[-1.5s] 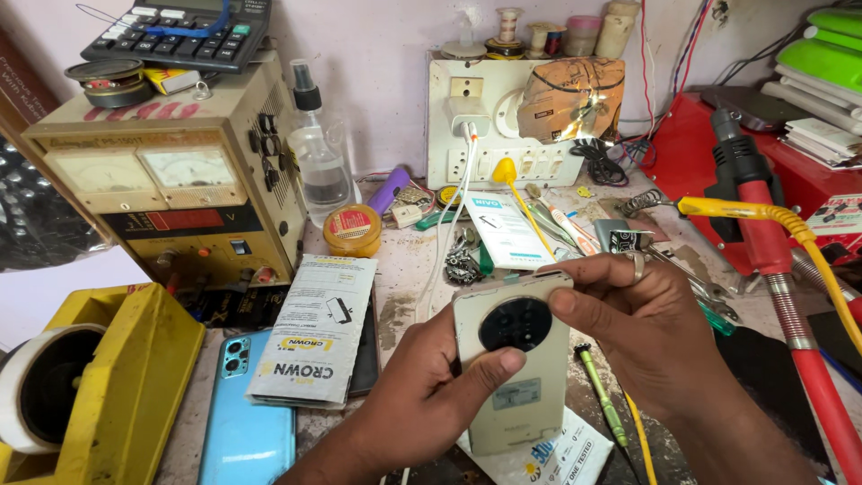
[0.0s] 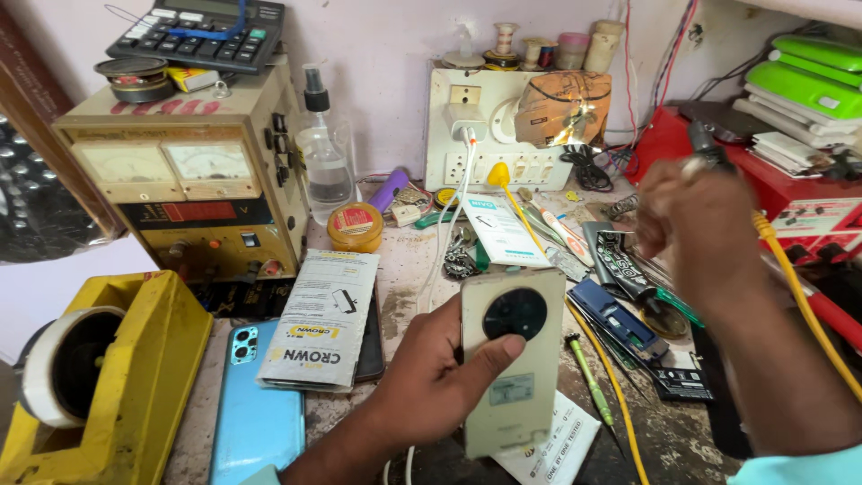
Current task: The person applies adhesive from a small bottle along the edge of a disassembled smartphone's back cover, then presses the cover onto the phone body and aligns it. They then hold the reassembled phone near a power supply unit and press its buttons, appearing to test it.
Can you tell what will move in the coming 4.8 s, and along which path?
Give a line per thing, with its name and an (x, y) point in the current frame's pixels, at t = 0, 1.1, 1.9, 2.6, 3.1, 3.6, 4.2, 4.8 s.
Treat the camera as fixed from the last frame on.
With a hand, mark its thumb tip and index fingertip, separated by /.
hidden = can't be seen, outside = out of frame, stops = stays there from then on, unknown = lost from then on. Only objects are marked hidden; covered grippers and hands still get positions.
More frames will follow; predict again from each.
gold smartphone with round black camera: (512, 364) (510, 325) (517, 329) (526, 324) (532, 328) (522, 326) stops
left hand: (517, 342)/(522, 308) (498, 273)/(516, 264) (505, 273)/(523, 262) (515, 273)/(529, 261) (527, 284)/(537, 263) (511, 273)/(521, 262) (501, 268)/(516, 259) (510, 271)/(522, 258)
right hand: (651, 183)/(660, 228) (556, 272)/(531, 258) (562, 266)/(542, 259) (565, 274)/(551, 267) (552, 288)/(546, 268) (568, 272)/(543, 252) (564, 272)/(541, 248) (572, 263)/(550, 254)

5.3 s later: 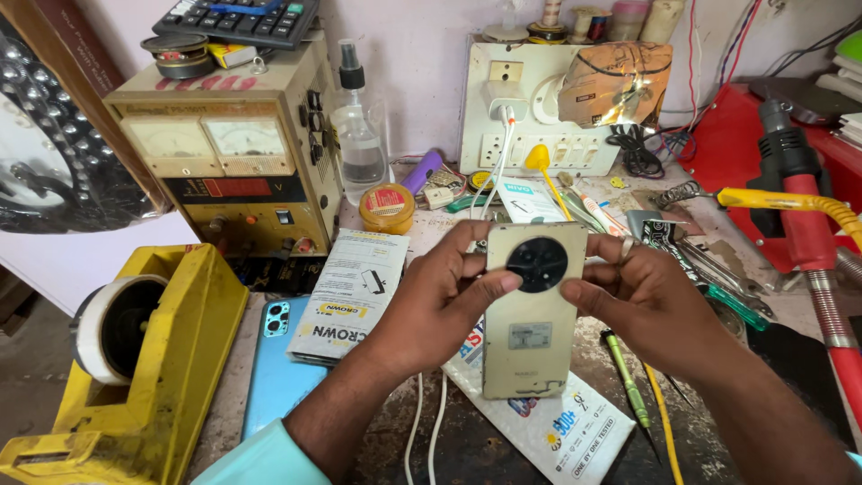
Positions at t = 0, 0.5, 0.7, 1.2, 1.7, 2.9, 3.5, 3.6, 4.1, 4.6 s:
gold smartphone with round black camera: (532, 311) (528, 307) (523, 303) (514, 278) (497, 258) (477, 227) (463, 236) (462, 238) (460, 247) (447, 256)
left hand: (512, 280)/(512, 240) (511, 305)/(523, 260) (510, 298)/(519, 258) (499, 293)/(509, 264) (481, 271)/(490, 243) (488, 275)/(468, 208) (477, 268)/(453, 217) (478, 267)/(452, 218) (478, 269)/(447, 228) (471, 273)/(451, 248)
right hand: (566, 289)/(547, 254) (568, 293)/(551, 273) (561, 295)/(538, 275) (547, 304)/(526, 266) (535, 309)/(509, 283) (543, 300)/(506, 282) (522, 305)/(501, 271) (523, 303)/(499, 270) (494, 322)/(523, 235) (472, 341)/(472, 328)

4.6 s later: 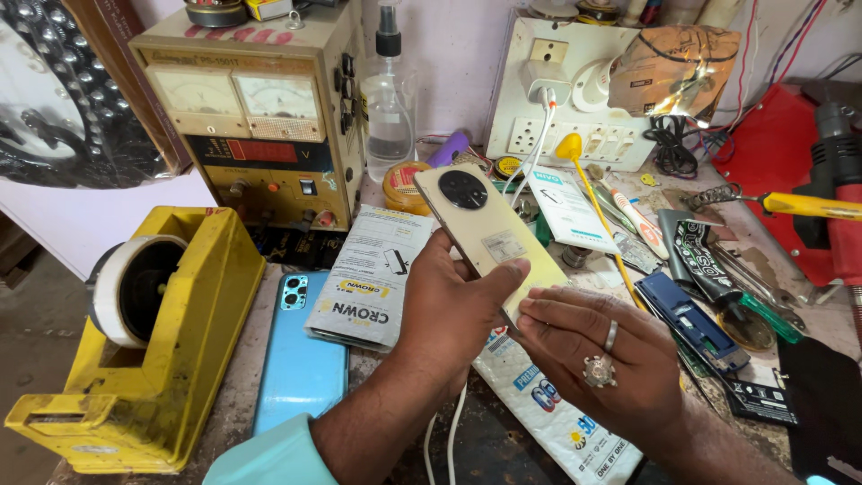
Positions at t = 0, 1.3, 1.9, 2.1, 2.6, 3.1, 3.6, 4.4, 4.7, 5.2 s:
gold smartphone with round black camera: (496, 242) (525, 208) (577, 297) (622, 306) (629, 322) (615, 320) (608, 318) (595, 315) (599, 317) (588, 323)
left hand: (519, 263)/(495, 235) (532, 254)/(478, 201) (598, 306)/(592, 270) (619, 308)/(621, 272) (618, 329)/(617, 292) (608, 301)/(607, 265) (601, 292)/(607, 262) (586, 278)/(589, 259) (594, 281)/(599, 257) (591, 294)/(588, 267)
right hand: (520, 337)/(525, 324) (629, 260)/(622, 236) (640, 306)/(644, 266) (670, 310)/(673, 272) (650, 320)/(655, 288) (638, 302)/(634, 269) (646, 300)/(632, 277) (644, 296)/(633, 270) (645, 296)/(639, 270) (661, 312)/(649, 274)

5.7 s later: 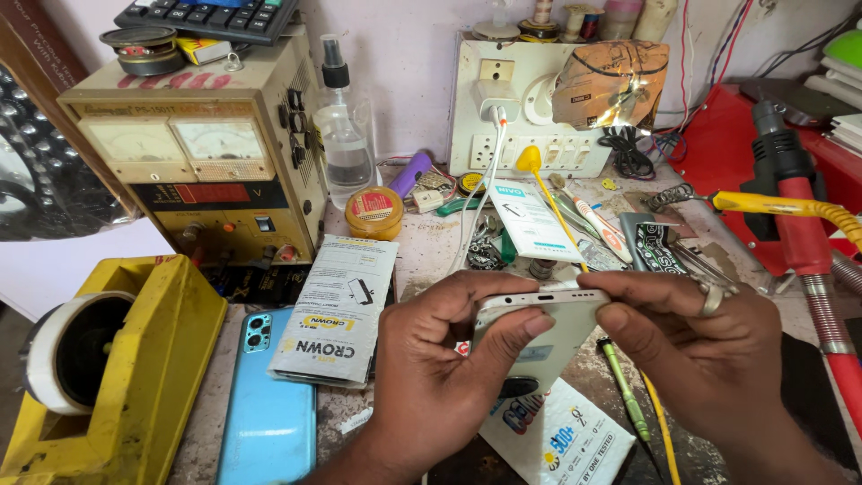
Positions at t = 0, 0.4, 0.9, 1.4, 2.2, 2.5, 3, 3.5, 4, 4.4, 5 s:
gold smartphone with round black camera: (539, 345) (538, 343) (539, 343) (543, 345) (544, 344) (563, 349) (556, 347) (565, 345) (558, 345) stops
left hand: (537, 322)/(534, 294) (524, 309)/(541, 287) (525, 315)/(524, 241) (537, 318)/(530, 237) (524, 321)/(540, 278) (556, 351)/(556, 312) (556, 360)/(561, 325) (561, 352)/(556, 339) (558, 354)/(559, 326) (559, 352)/(556, 326) (564, 356)/(561, 331)
right hand: (613, 318)/(600, 281) (606, 308)/(587, 286) (581, 302)/(575, 275) (575, 313)/(572, 280) (595, 304)/(582, 276) (583, 345)/(575, 295) (578, 341)/(572, 313) (585, 343)/(569, 307) (576, 340)/(568, 305) stops

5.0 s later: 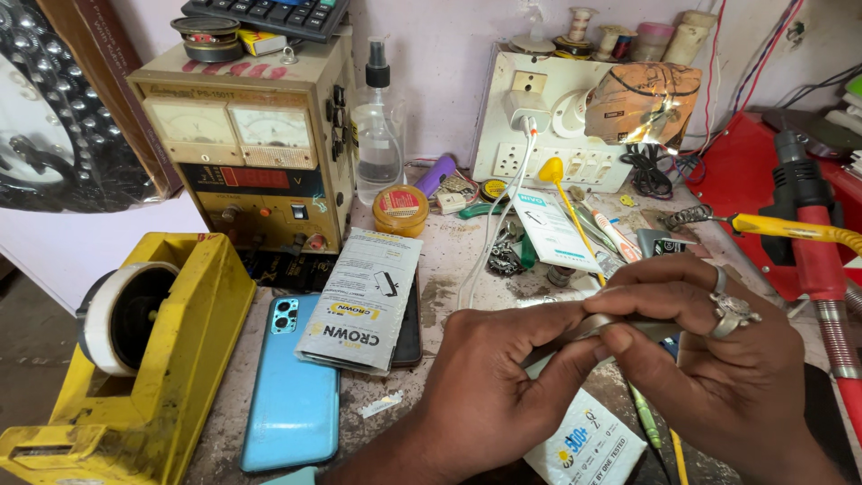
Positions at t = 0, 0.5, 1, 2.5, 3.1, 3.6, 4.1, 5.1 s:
gold smartphone with round black camera: (597, 341) (596, 344) (595, 341) (548, 330) (541, 327) (522, 275) (520, 277) (541, 309)
left hand: (605, 343)/(601, 323) (599, 351)/(606, 319) (599, 347)/(593, 333) (558, 310)/(547, 262) (560, 318)/(554, 278) (532, 289)/(522, 249) (540, 294)/(523, 254) (560, 318)/(547, 276)
right hand: (609, 336)/(609, 304) (607, 341)/(606, 310) (599, 338)/(604, 308) (593, 317)/(578, 292) (597, 295)/(571, 282) (587, 346)/(587, 308) (588, 326)/(576, 312) (592, 325)/(585, 323)

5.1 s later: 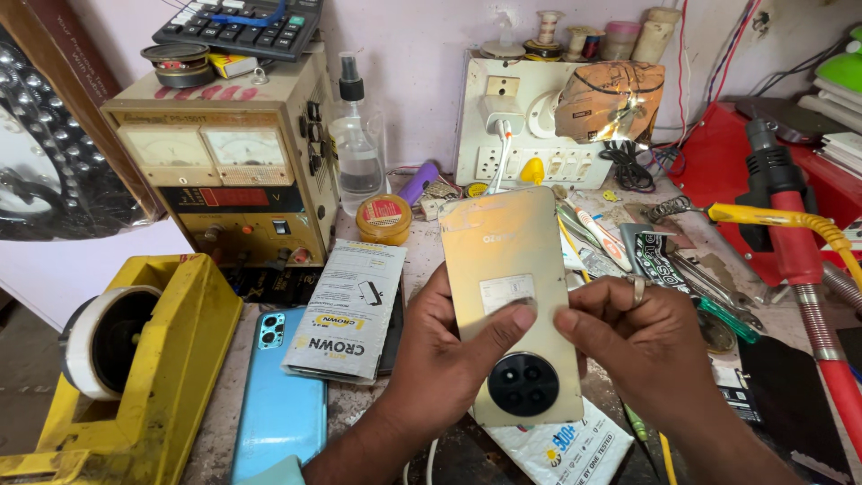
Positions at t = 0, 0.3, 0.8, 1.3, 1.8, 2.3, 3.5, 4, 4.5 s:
gold smartphone with round black camera: (512, 306) (523, 322) (505, 322) (527, 350) (504, 339) (527, 360) (513, 342) (541, 341) (532, 356)
left hand: (526, 314)/(514, 273) (534, 323)/(533, 286) (518, 315)/(512, 269) (541, 351)/(543, 299) (519, 325)/(522, 280) (546, 359)/(548, 300) (529, 344)/(530, 282) (548, 359)/(551, 299) (528, 320)/(532, 287)
right hand: (565, 319)/(558, 317) (591, 280)/(585, 329) (554, 355)/(557, 244) (592, 312)/(588, 236) (554, 373)/(571, 229) (616, 268)/(593, 255) (609, 253)/(572, 265) (588, 301)/(582, 269) (566, 323)/(563, 295)

